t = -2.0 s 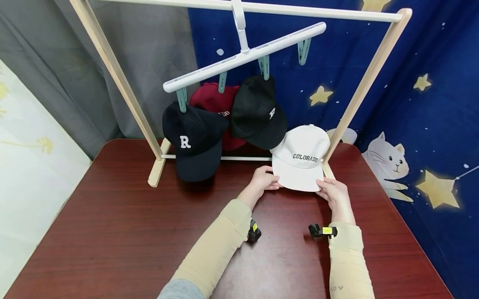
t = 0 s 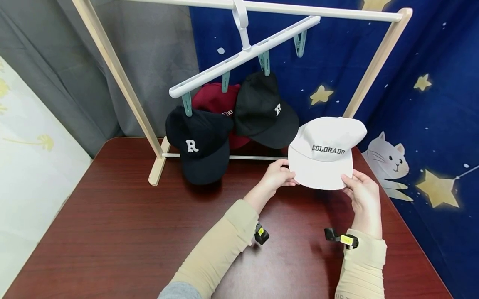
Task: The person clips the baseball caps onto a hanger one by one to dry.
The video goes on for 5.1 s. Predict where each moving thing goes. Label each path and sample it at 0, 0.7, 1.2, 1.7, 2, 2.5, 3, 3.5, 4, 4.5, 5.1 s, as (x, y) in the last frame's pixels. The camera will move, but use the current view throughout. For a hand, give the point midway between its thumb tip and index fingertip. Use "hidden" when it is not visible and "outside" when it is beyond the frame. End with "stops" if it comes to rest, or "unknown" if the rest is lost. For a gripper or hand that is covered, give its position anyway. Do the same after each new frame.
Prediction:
white Colorado baseball cap: (325, 152) (325, 152) (319, 149) (318, 143) (318, 141) (315, 139) (309, 134) (307, 129) (306, 124) stops
left hand: (292, 171) (292, 171) (286, 168) (284, 163) (283, 160) (281, 160) (276, 157) (275, 153) (275, 149) stops
right hand: (340, 172) (341, 173) (335, 171) (332, 166) (331, 164) (328, 160) (325, 155) (322, 149) (321, 144) (320, 141) (319, 139)

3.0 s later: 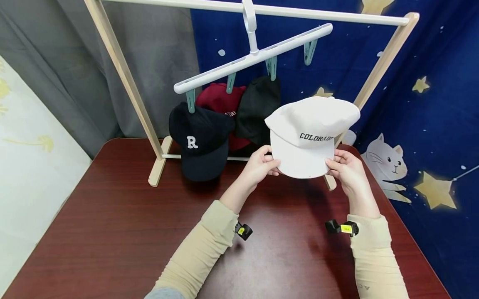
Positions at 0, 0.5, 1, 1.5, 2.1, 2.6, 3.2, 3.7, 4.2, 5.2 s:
white Colorado baseball cap: (309, 135) (307, 130) (306, 125) (304, 123) (303, 123) (302, 123) stops
left hand: (276, 158) (275, 155) (276, 150) stops
right hand: (324, 156) (322, 151) (321, 145) (320, 142) (319, 141) (322, 136) (343, 109) (350, 82) (341, 64) (319, 53)

